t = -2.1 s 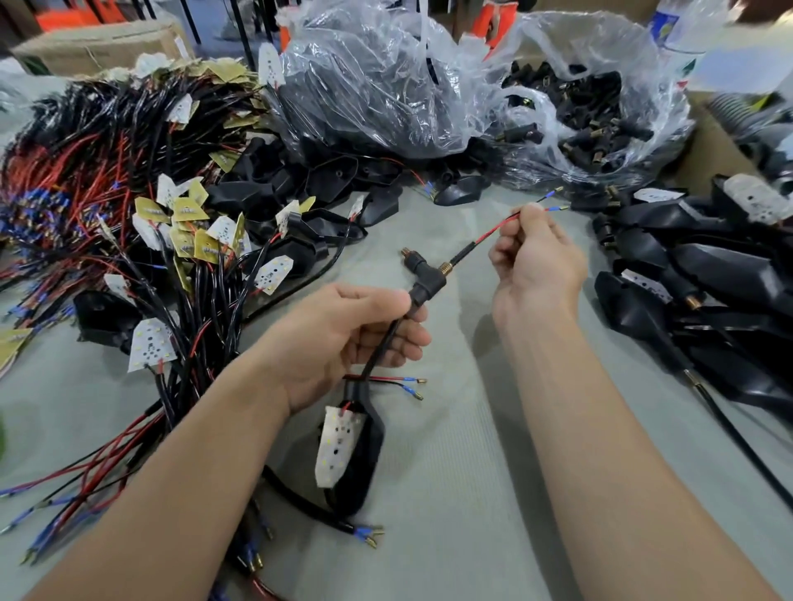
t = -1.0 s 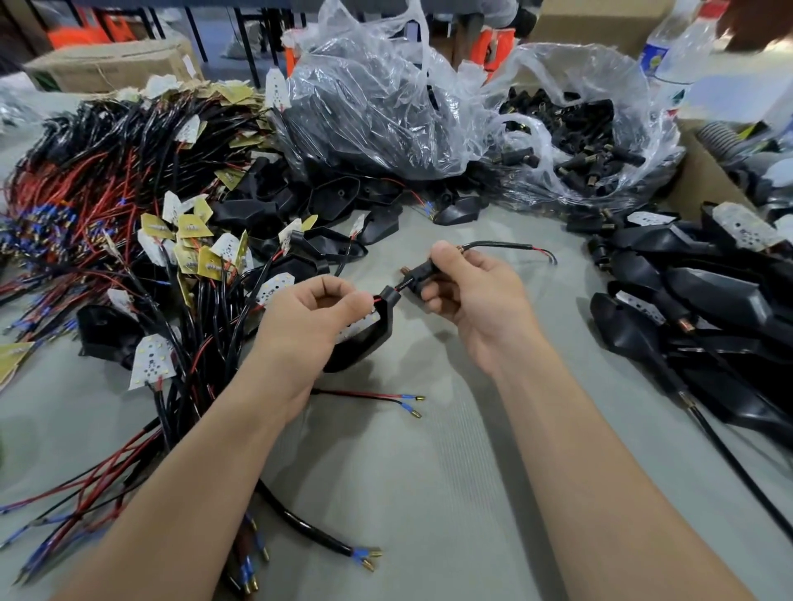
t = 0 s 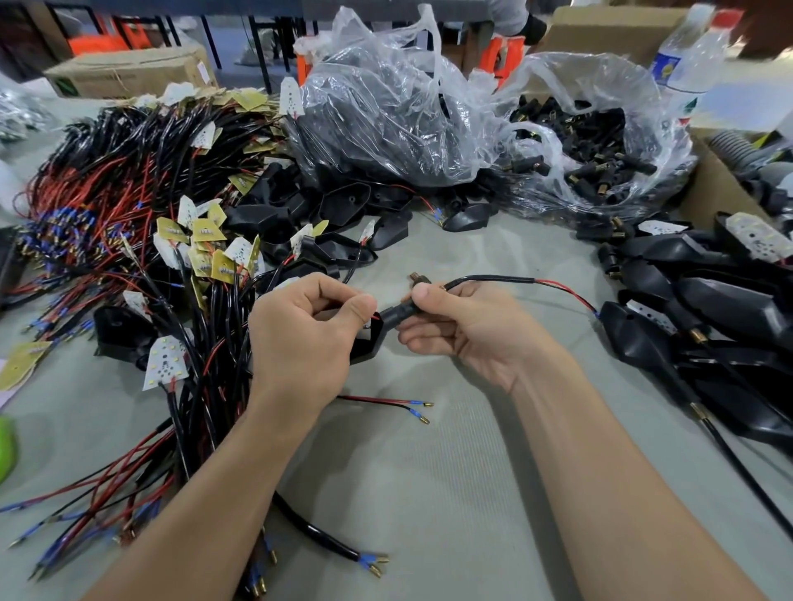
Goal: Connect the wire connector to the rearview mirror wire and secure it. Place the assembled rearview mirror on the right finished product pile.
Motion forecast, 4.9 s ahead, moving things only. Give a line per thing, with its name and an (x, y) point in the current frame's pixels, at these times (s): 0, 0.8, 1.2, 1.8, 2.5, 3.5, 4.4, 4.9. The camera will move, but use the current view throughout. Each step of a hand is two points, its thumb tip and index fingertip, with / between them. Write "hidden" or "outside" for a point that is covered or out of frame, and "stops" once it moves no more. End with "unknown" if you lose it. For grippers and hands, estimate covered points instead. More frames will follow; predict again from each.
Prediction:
black mirror housing with white LED board and cable: (365, 337) (366, 305) (362, 300) (356, 279) (467, 219) (627, 284) stops
black connector stem with brass thread: (409, 307) (416, 285) (417, 279) (419, 269) (544, 252) (680, 320) stops
black cable with LED board and red leads: hidden hidden hidden hidden hidden (320, 299) (336, 297) (351, 265)
left hand: (372, 295)/(368, 302) (354, 266)/(359, 283) (348, 273)/(341, 262) (349, 279)/(364, 269) (443, 202)/(460, 216) (450, 330)/(475, 309) (342, 300)/(367, 253) (341, 278)/(351, 264)
right hand: (409, 294)/(400, 311) (407, 289)/(411, 280) (404, 284)/(410, 275) (403, 265)/(399, 281) (604, 277)/(589, 297) (466, 358)/(452, 329) (365, 297)/(353, 289) (344, 310)/(339, 309)

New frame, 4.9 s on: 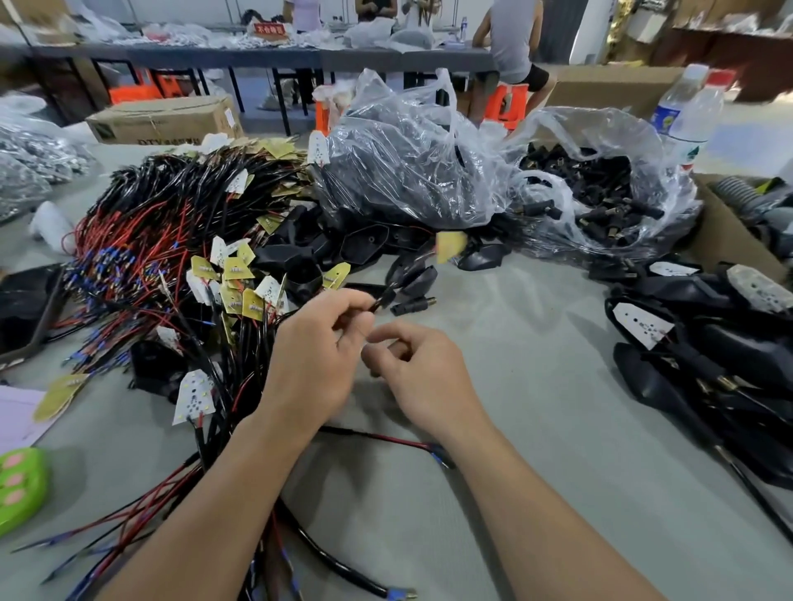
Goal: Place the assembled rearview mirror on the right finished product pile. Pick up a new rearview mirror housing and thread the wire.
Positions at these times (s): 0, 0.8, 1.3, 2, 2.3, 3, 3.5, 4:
black cable with LED board and red leads: (375, 305) (500, 277) (485, 271) (531, 261) (528, 266) (489, 288) (518, 291) (505, 299)
black plastic mirror housing: (362, 292) (362, 292) (370, 296) (403, 342) (409, 333) (406, 333) (454, 319) (430, 312)
left hand: (364, 317)/(374, 303) (393, 341)/(405, 339) (354, 299)/(367, 275) (396, 374)/(400, 308) (414, 368)/(412, 305) (433, 367)/(420, 301) (402, 341)/(409, 324) (377, 309)/(387, 307)
right hand: (367, 348)/(362, 346) (457, 286)/(452, 295) (448, 302)/(447, 296) (464, 296)/(469, 293) (454, 301)/(460, 300) (420, 319)/(424, 313) (448, 305)/(453, 295) (429, 324)/(434, 299)

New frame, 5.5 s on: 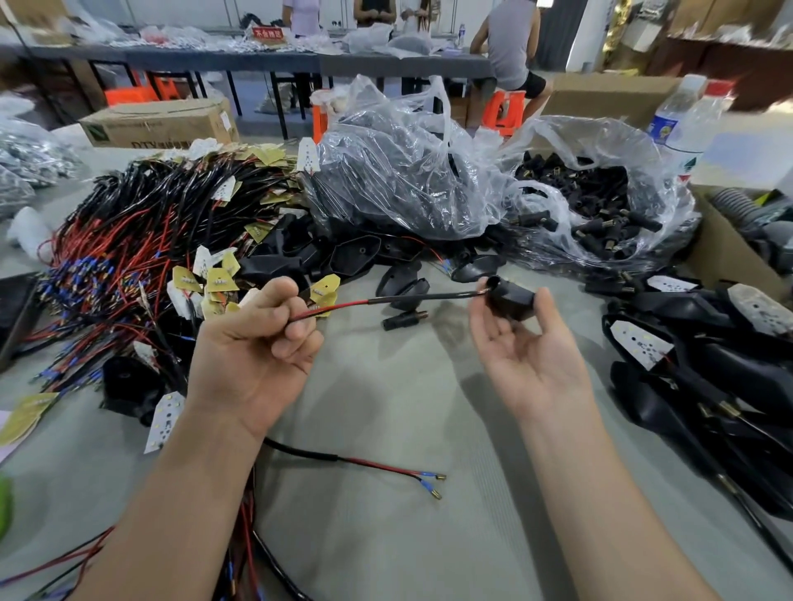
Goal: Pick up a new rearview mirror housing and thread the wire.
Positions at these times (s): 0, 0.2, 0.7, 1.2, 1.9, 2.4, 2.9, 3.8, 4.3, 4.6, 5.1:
black cable with LED board and red leads: (403, 297) (404, 305) (439, 418) (473, 479) (451, 457) (490, 440) (460, 420) (466, 328) (430, 360) (415, 352) (393, 432)
black plastic mirror housing: (511, 299) (525, 299) (499, 307) (431, 336) (363, 312) (365, 306) (448, 268) (584, 278) (502, 324) (506, 341) (469, 408)
left hand: (291, 319)/(292, 290) (298, 330)/(308, 308) (381, 372)/(408, 358) (395, 336)/(407, 301) (346, 317)/(362, 275) (348, 307)/(360, 264) (350, 305)/(368, 294) (401, 358)/(418, 359) (371, 334)/(384, 352) (353, 322)/(358, 325) (342, 309)/(357, 331)
right hand: (526, 282)/(501, 289) (534, 282)/(523, 283) (503, 283)/(451, 282) (442, 307)/(398, 339) (418, 325)/(407, 347) (422, 336)/(415, 358) (464, 314)/(457, 315) (533, 291)/(541, 291) (387, 356)/(381, 360) (401, 354)/(399, 375) (420, 313)/(405, 321)

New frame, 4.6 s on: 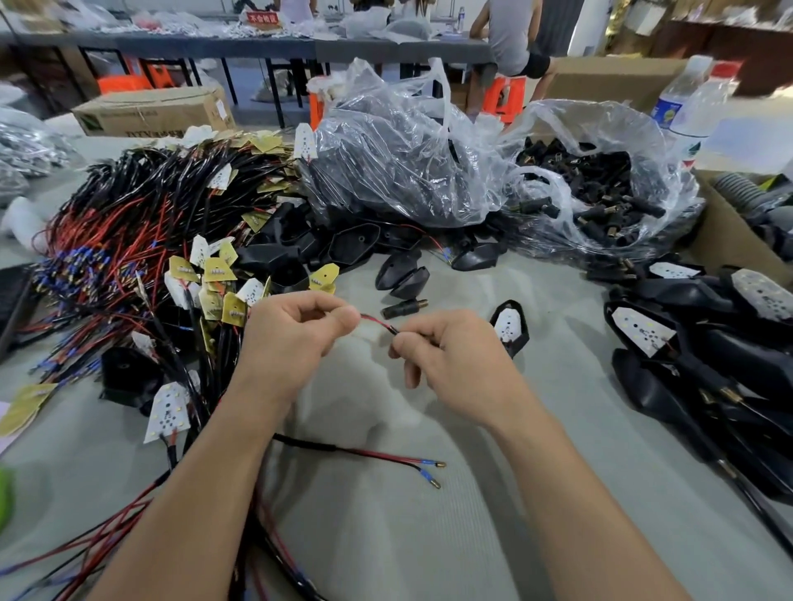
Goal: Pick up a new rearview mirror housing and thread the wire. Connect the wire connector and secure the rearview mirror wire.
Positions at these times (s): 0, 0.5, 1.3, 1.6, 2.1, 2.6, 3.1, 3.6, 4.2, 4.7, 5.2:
black cable with LED board and red leads: (415, 341) (393, 421) (379, 419) (386, 422) (386, 429) (389, 442) (391, 443) (394, 436) (405, 432) (411, 444) (442, 420)
black plastic mirror housing: (508, 328) (568, 410) stops
black connector stem with brass thread: (403, 309) (399, 310) (402, 307) (435, 294) (433, 294) (409, 306) (410, 308) (400, 310) (409, 314) (402, 336) (385, 321)
left hand: (353, 311)/(357, 314) (341, 298)/(356, 320) (346, 309)/(341, 296) (360, 310)/(369, 298) (370, 315)/(381, 302) (384, 325)/(387, 297) (396, 337)/(385, 287) (388, 334)/(393, 323) (399, 342)/(396, 331) (411, 357)/(408, 312) (392, 333)/(399, 316)
right hand: (401, 342)/(399, 363) (420, 302)/(405, 310) (412, 314)/(417, 303) (457, 291)/(448, 280) (454, 295)/(448, 280) (429, 308)/(421, 294) (429, 302)/(428, 291) (417, 309)/(420, 294) (418, 313)/(425, 297) (421, 301)/(403, 304) (427, 306)/(430, 281)

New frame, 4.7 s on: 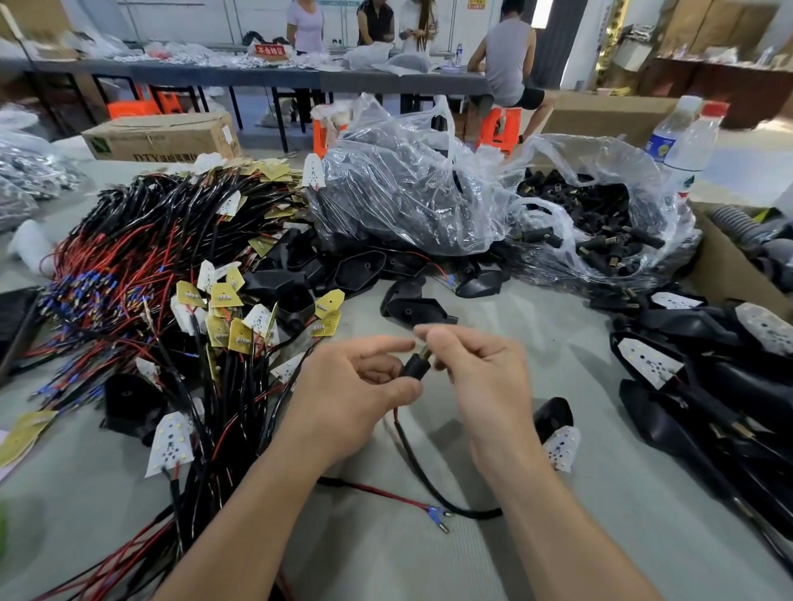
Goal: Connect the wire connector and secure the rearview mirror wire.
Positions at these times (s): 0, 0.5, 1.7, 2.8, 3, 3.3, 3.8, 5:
black cable with LED board and red leads: (421, 477) (451, 452) (446, 420) (445, 414) (447, 417) (448, 418) (448, 418) (446, 429)
black connector stem with brass thread: (415, 368) (398, 351) (383, 347) (371, 342) (372, 340) (372, 340) (370, 341) (392, 335)
left hand: (420, 386)/(417, 341) (401, 362)/(408, 344) (390, 356)/(399, 341) (377, 342)/(384, 342) (379, 339)/(384, 346) (377, 339)/(379, 343) (376, 344)/(368, 340) (403, 348)/(406, 328)
right hand: (430, 330)/(413, 333) (435, 335)/(438, 310) (436, 325)/(422, 336) (418, 373)/(396, 328) (423, 374)/(407, 362) (420, 375)/(411, 370) (414, 376)/(399, 366) (409, 362)/(403, 364)

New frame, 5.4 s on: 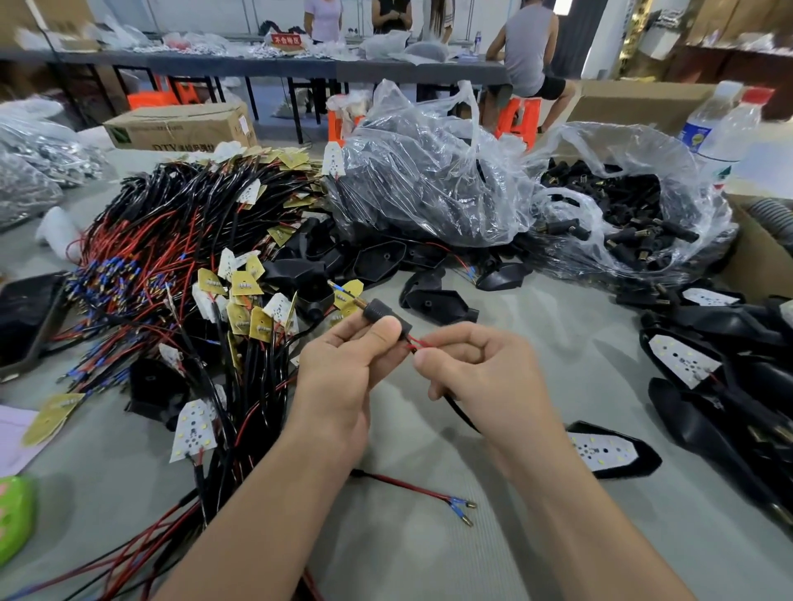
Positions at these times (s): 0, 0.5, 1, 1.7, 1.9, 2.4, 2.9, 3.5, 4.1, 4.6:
black cable with LED board and red leads: (465, 418) (468, 415) (457, 403) (465, 408) (448, 395) (444, 391) (445, 406) stops
black connector stem with brass thread: (385, 318) (386, 319) (401, 323) (396, 322) (403, 326) (395, 326) (402, 328) (409, 342) (407, 342) (414, 346)
left hand: (394, 322)/(393, 316) (395, 324)/(396, 315) (410, 327)/(419, 326) (399, 325)/(408, 322) (408, 331)/(415, 324) (403, 330)/(404, 326) (423, 330)/(416, 308) (412, 331)/(405, 314) (399, 318)/(411, 322) (402, 316)/(419, 320)
right hand: (414, 359)/(421, 340) (429, 357)/(427, 340) (420, 346)/(447, 340) (419, 356)/(413, 373) (428, 367)/(432, 390) (428, 357)/(430, 356) (422, 370)/(420, 376) (438, 362)/(438, 380) (437, 369)/(440, 386) (444, 368)/(441, 382)

